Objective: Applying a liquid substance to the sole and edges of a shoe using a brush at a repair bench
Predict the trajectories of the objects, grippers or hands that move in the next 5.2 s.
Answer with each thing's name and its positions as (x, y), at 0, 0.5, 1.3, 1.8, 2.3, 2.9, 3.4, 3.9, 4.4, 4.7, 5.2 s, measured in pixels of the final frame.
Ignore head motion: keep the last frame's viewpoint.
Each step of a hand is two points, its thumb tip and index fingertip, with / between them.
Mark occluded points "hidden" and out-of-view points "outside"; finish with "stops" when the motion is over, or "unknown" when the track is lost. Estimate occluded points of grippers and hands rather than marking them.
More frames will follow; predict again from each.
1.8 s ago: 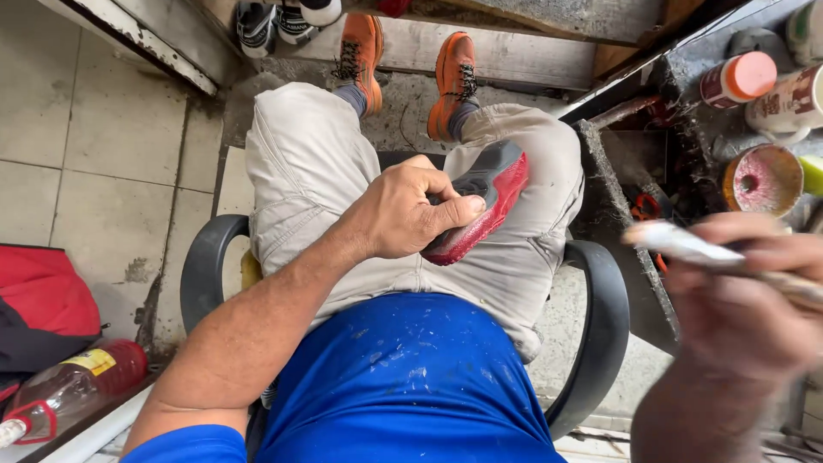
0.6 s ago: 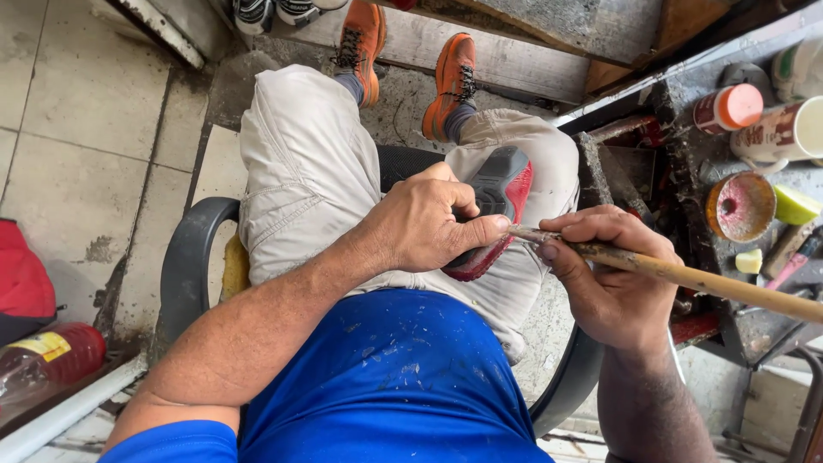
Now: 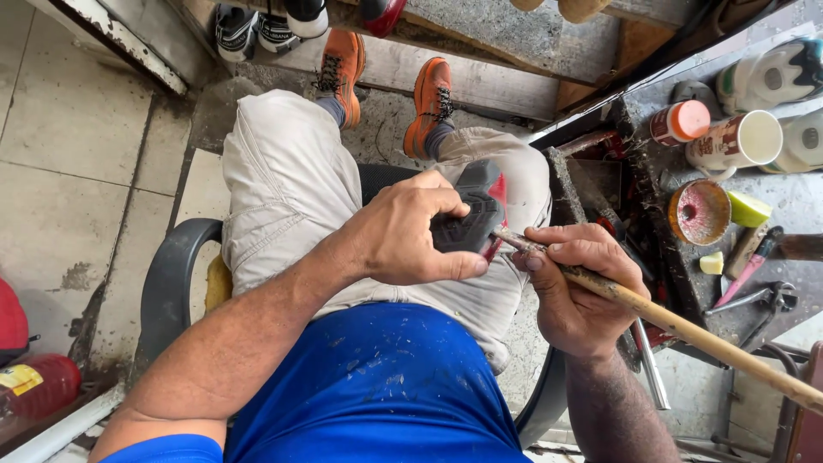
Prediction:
small red shoe with black sole: (473, 212) (478, 212) (478, 217) (477, 212) (478, 216) (480, 218) (482, 222) (483, 222) (490, 217) stops
long wooden-handled brush: (662, 319) (677, 322) (677, 299) (696, 288) outside outside outside outside outside (746, 323) (684, 321)
left hand: (478, 272)/(465, 219) (474, 239)/(467, 221) (479, 243)/(468, 228) (470, 231)/(461, 218) (449, 238)/(453, 216) (440, 239)/(452, 214) (441, 247)/(454, 220) (443, 247)/(454, 221) (466, 238)/(467, 213) (483, 228)/(472, 220) (493, 236)/(474, 236)
right hand: (527, 254)/(552, 254) (535, 256)/(561, 258) (533, 262)/(554, 264) (558, 237)/(579, 243) (734, 229)/(753, 238) (730, 208)/(733, 215) (735, 207)/(741, 219) (737, 201)/(735, 210) (785, 224)/(794, 230) (668, 287)/(709, 283) (546, 284)/(575, 276)

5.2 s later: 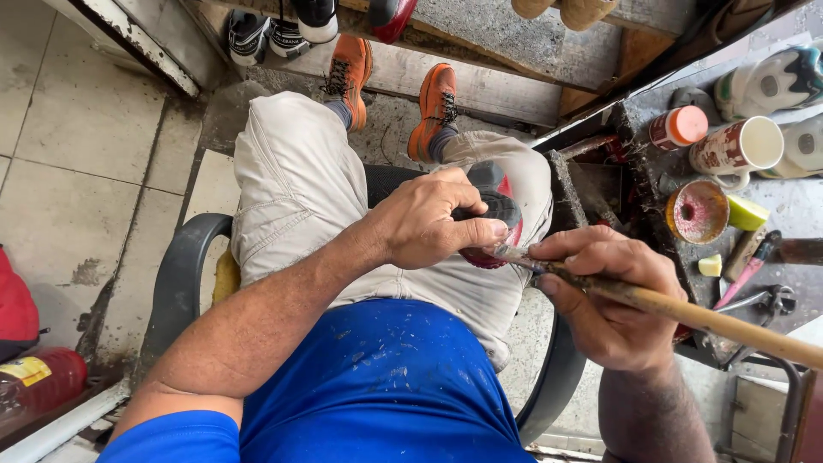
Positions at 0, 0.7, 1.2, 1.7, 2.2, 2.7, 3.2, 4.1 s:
small red shoe with black sole: (492, 212) (494, 210) (496, 206) (483, 209) (468, 241) (455, 242) (437, 231) (427, 232)
long wooden-handled brush: (682, 310) (686, 324) (711, 311) (733, 313) (664, 323) (657, 338) (644, 300) outside
left hand: (498, 231)/(480, 232) (504, 227)/(481, 228) (509, 192)/(487, 213) (492, 225)/(493, 197) (500, 284)/(475, 193) (470, 270)/(473, 202) (456, 263)/(467, 186) (439, 249)/(443, 182)
right hand: (549, 276)/(577, 268) (554, 267)/(581, 265) (551, 240)/(585, 247) (558, 225)/(596, 231) (523, 256)/(558, 258) (513, 259)/(540, 268) (507, 241)/(532, 244) (726, 214)/(737, 215)

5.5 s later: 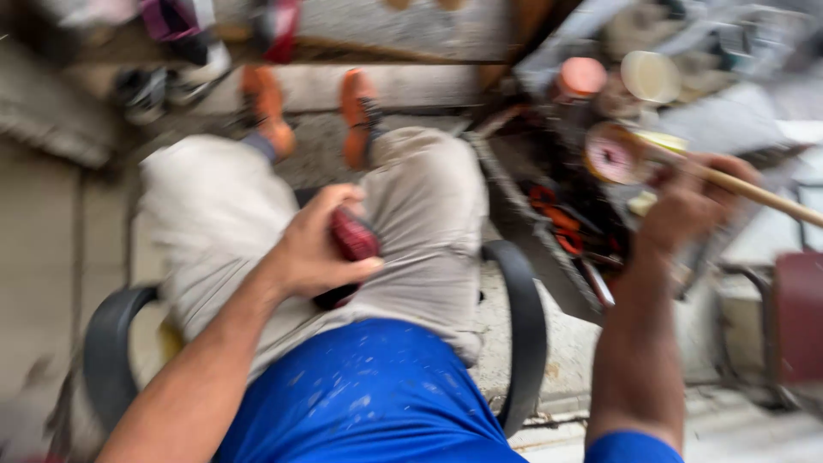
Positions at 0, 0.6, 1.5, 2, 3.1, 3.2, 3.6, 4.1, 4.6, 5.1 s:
small red shoe with black sole: (350, 244) (376, 256) (380, 261) (366, 267) (362, 274) (363, 273) (350, 251) stops
long wooden-handled brush: (739, 186) (536, 283) (543, 292) (543, 312) (536, 276) (553, 292) (796, 270) (771, 141) (755, 155) (776, 138)
left hand: (376, 268)/(360, 198) (394, 278)/(375, 214) (388, 280)/(373, 210) (394, 286)/(381, 213) (396, 294)/(382, 215) (392, 294)/(381, 213) (376, 266)/(342, 196) stops
right hand: (694, 158)/(701, 165) (442, 270)/(470, 262) (439, 276)/(463, 270) (440, 280)/(471, 276) (437, 272)/(466, 265) (432, 277)/(458, 271) (666, 215)/(676, 214) (634, 154)/(644, 154) (619, 158)/(632, 153) (647, 134)/(652, 147)

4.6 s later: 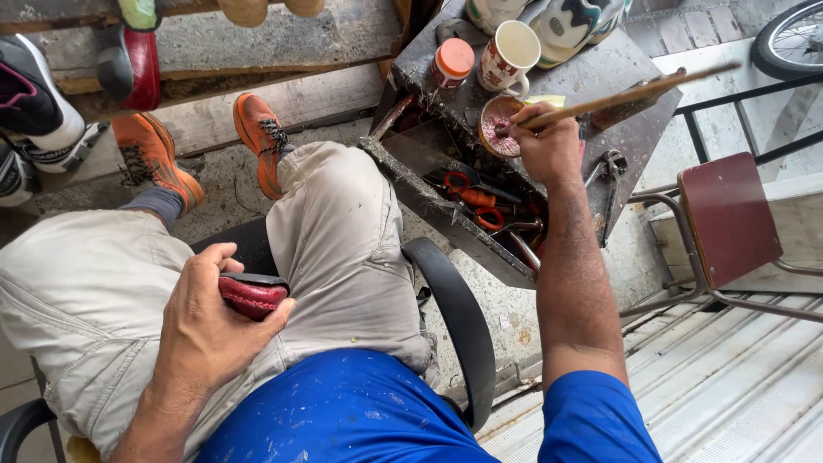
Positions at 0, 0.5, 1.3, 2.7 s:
small red shoe with black sole: (251, 296) (247, 298) (266, 315) (254, 330)
long wooden-handled brush: (620, 99) (634, 79) (421, 297) (423, 315)
left hand: (287, 305)/(228, 244) (282, 307)/(221, 249) (298, 322)/(240, 267) (317, 328)/(271, 259)
right hand: (507, 129)/(515, 122) (526, 100)/(534, 111) (342, 318)/(362, 286) (324, 321)/(350, 303)

